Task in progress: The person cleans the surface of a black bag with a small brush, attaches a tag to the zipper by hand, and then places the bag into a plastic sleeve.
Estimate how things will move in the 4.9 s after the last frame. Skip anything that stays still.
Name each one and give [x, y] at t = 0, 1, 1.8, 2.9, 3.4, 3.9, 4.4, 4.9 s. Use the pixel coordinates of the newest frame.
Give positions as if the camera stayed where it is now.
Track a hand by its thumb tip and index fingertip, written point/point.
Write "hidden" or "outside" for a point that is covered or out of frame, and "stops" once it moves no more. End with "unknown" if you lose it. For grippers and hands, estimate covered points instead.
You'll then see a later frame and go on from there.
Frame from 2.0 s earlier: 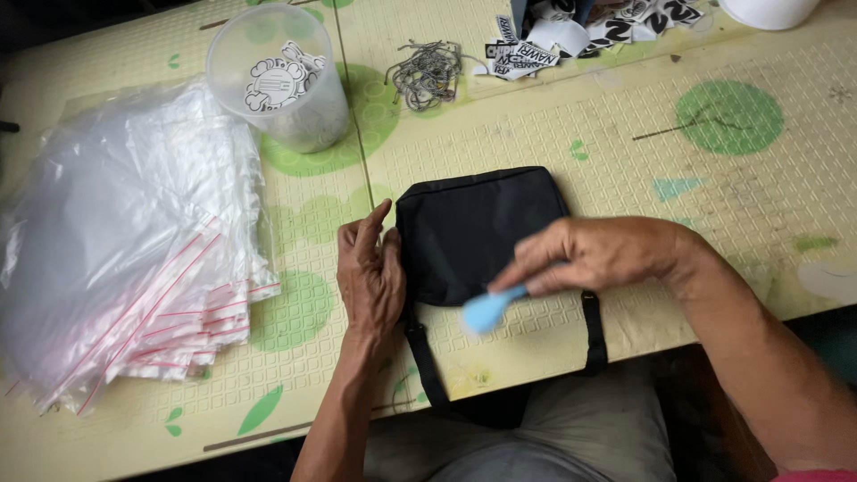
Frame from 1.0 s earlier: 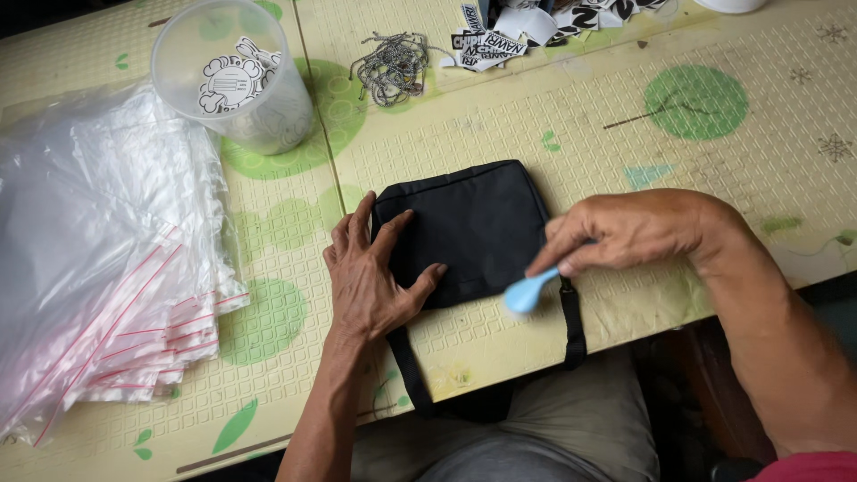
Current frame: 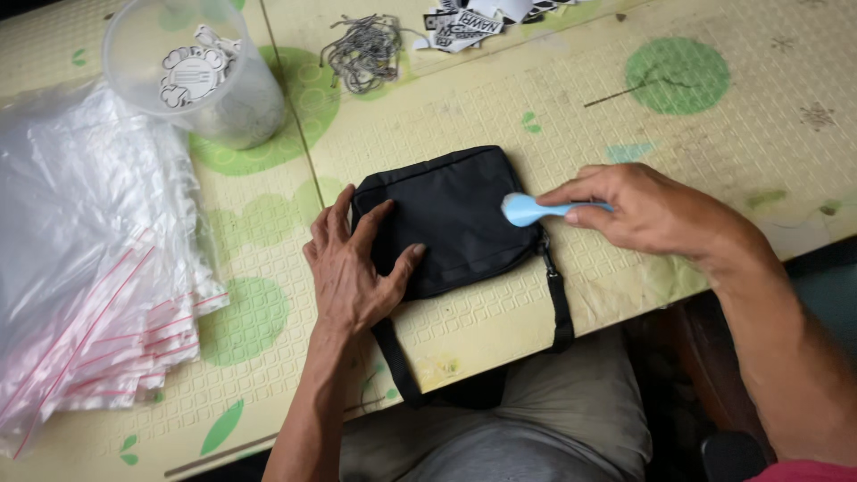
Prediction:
small light-blue brush: [546, 210] [655, 270] [531, 266] [557, 294] [571, 276] [562, 234] [572, 226] [574, 227]
left hand: [421, 249]/[390, 205] [430, 295]/[425, 265] [411, 215]/[386, 226] [411, 223]/[389, 225] [411, 221]/[397, 226] [551, 272]/[523, 200] [532, 251]/[535, 208] [539, 239]/[547, 213]
right hand: [569, 219]/[537, 206] [666, 309]/[673, 266] [558, 299]/[536, 257] [575, 349]/[561, 293] [589, 319]/[569, 277] [580, 269]/[564, 236] [602, 236]/[566, 219] [610, 234]/[572, 219]

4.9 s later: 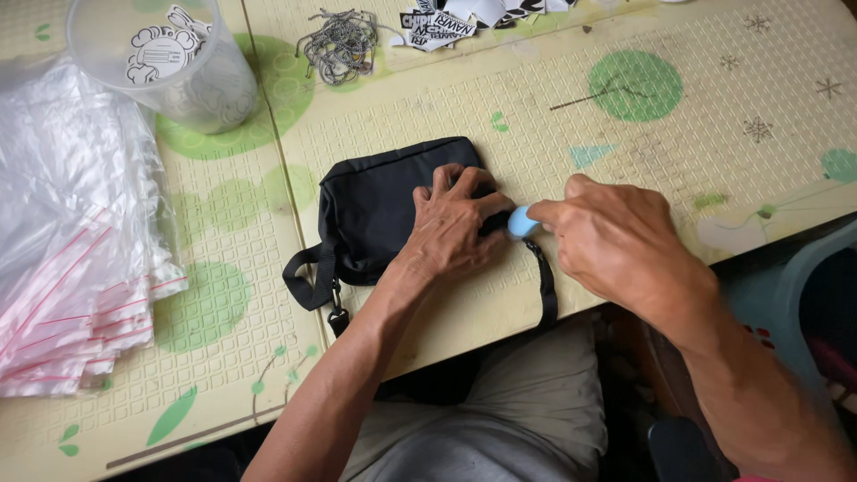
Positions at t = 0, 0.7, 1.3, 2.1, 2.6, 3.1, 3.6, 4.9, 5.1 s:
small light-blue brush: [533, 220] [542, 229] [558, 238] [550, 253] [575, 210] [544, 219] [533, 208] [542, 233] [535, 244]
black zippered bag with strap: [404, 210] [408, 213] [408, 211] [408, 211] [417, 212] [419, 209] [422, 208] [413, 208] [412, 209]
right hand: [565, 225]/[532, 212] [577, 237]/[548, 234] [596, 249]/[562, 245] [575, 270]/[551, 248] [597, 221]/[572, 203] [570, 221]/[541, 210] [556, 216]/[526, 210] [560, 256]/[536, 233] [560, 268]/[533, 249]

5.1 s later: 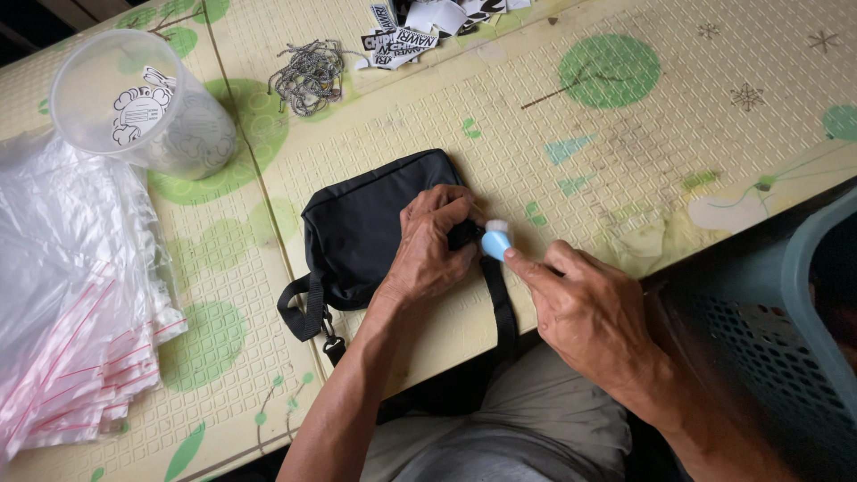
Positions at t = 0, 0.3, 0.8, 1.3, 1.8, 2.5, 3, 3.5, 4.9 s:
small light-blue brush: [505, 252] [498, 268] [508, 250] [541, 238] [521, 260] [510, 270] [573, 256] [409, 297] [372, 194]
left hand: [477, 248]/[485, 227] [475, 247]/[486, 227] [473, 249]/[485, 228] [477, 246]/[478, 224] [474, 247]/[487, 236] [470, 250]/[489, 239] [474, 268]/[483, 208] [283, 287]/[309, 271] [314, 227]/[311, 216]
right hand: [532, 273]/[502, 257] [522, 285]/[492, 268] [526, 261]/[509, 242] [570, 250]/[546, 236] [538, 261]/[513, 250] [540, 291]/[509, 258] [592, 276]/[575, 248] [435, 316]/[408, 292] [378, 206]/[374, 182]

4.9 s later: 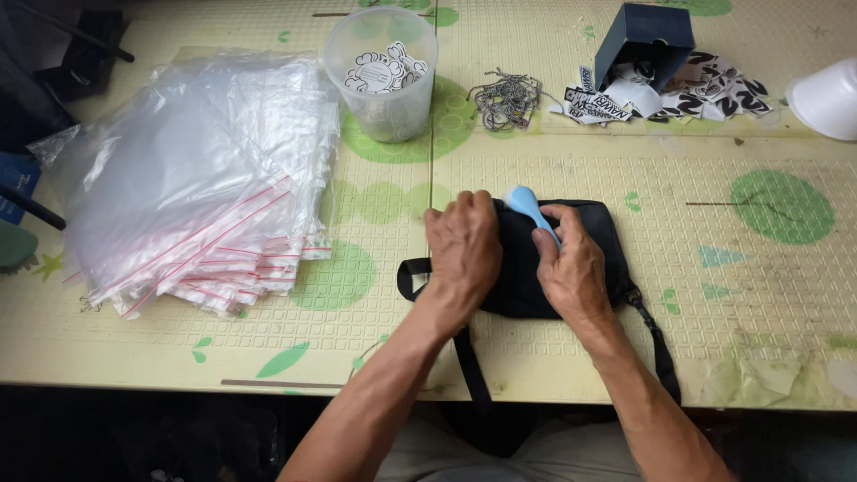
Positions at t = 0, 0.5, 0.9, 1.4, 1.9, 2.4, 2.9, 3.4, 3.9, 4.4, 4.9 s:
small light-blue brush: [538, 218] [494, 241] [508, 222] [614, 205] [653, 195] [628, 188] [646, 234] [605, 269] [600, 269] [489, 259] [451, 298]
left hand: [482, 223]/[482, 212] [537, 286]/[505, 253] [540, 283]/[507, 246] [540, 284]/[504, 244] [609, 211]/[595, 186] [601, 206]/[588, 208] [584, 223]/[586, 207] [468, 290]/[477, 234] [492, 237]/[512, 244] [495, 249]/[503, 244] [501, 252]/[507, 241]
right hand: [539, 230]/[544, 209] [504, 241]/[488, 234] [517, 225]/[513, 220] [627, 216]/[609, 213] [668, 212]/[650, 191] [644, 199]/[630, 178] [669, 246]/[644, 224] [628, 292]/[609, 265] [619, 292]/[604, 266] [509, 276]/[493, 264] [465, 298]/[451, 295]

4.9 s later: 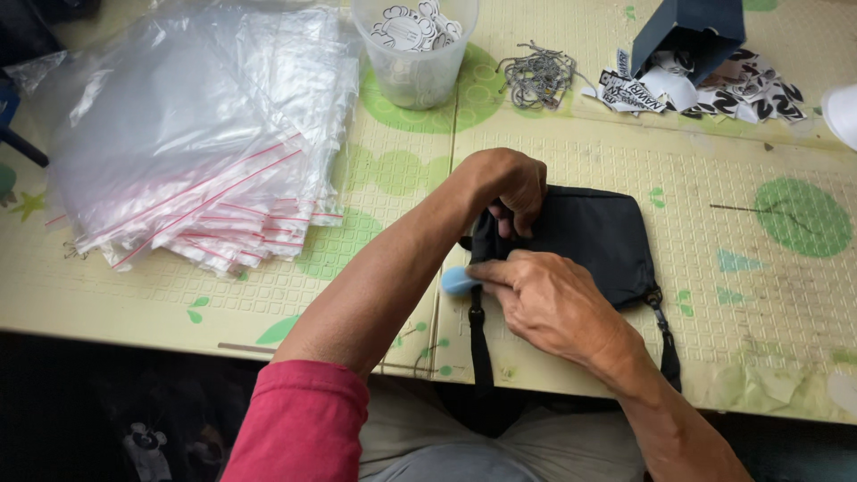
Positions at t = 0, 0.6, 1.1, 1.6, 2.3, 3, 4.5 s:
small light-blue brush: [470, 280] [493, 299] [483, 310] [484, 344] [532, 272] [481, 277] [502, 276]
left hand: [521, 236]/[527, 225] [524, 243]/[532, 230] [530, 243]/[522, 231] [525, 240]/[530, 229] [470, 275]/[484, 253] [449, 261]/[478, 248] [448, 310]/[435, 268]
right hand: [487, 281]/[469, 276] [514, 302]/[485, 285] [509, 328]/[479, 301] [497, 344]/[469, 329] [550, 285]/[533, 266] [495, 295]/[485, 269] [519, 297]/[502, 277]

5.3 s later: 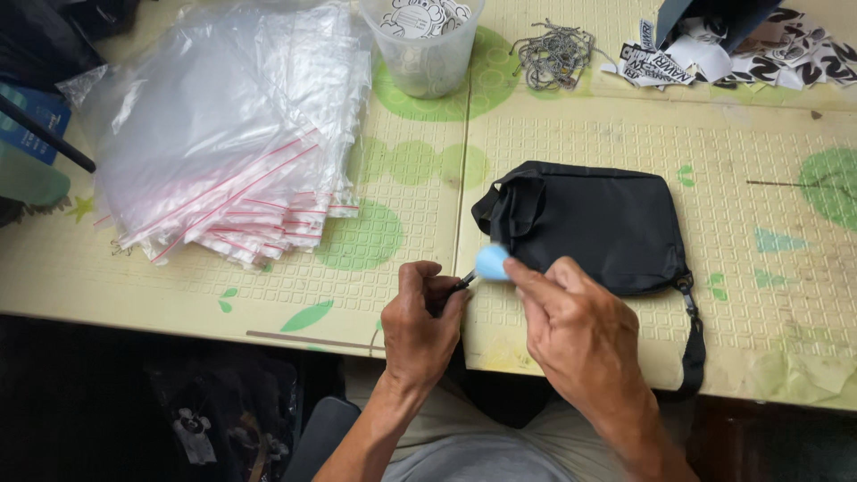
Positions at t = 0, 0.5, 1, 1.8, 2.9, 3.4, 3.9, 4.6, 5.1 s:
small light-blue brush: [503, 269] [472, 293] [518, 302] [477, 294] [650, 226] [649, 227] [747, 264] [705, 312] [642, 260]
black zippered bag with strap: [587, 228] [585, 229] [588, 233] [588, 235] [574, 237] [567, 227] [549, 223] [549, 242] [540, 246]
left hand: [466, 292]/[439, 275] [446, 295]/[431, 270] [462, 300]/[459, 280] [443, 273]/[452, 261] [489, 277]/[468, 261] [490, 214]/[473, 206] [574, 257]/[635, 227] [625, 247]/[626, 241] [603, 245]/[600, 237]
right hand: [520, 291]/[507, 263] [493, 309]/[468, 286] [534, 325]/[519, 292] [486, 312]/[476, 283] [656, 247]/[656, 216] [648, 252]/[652, 215] [733, 283]/[755, 248] [719, 340]/[715, 301] [656, 280]/[641, 258]

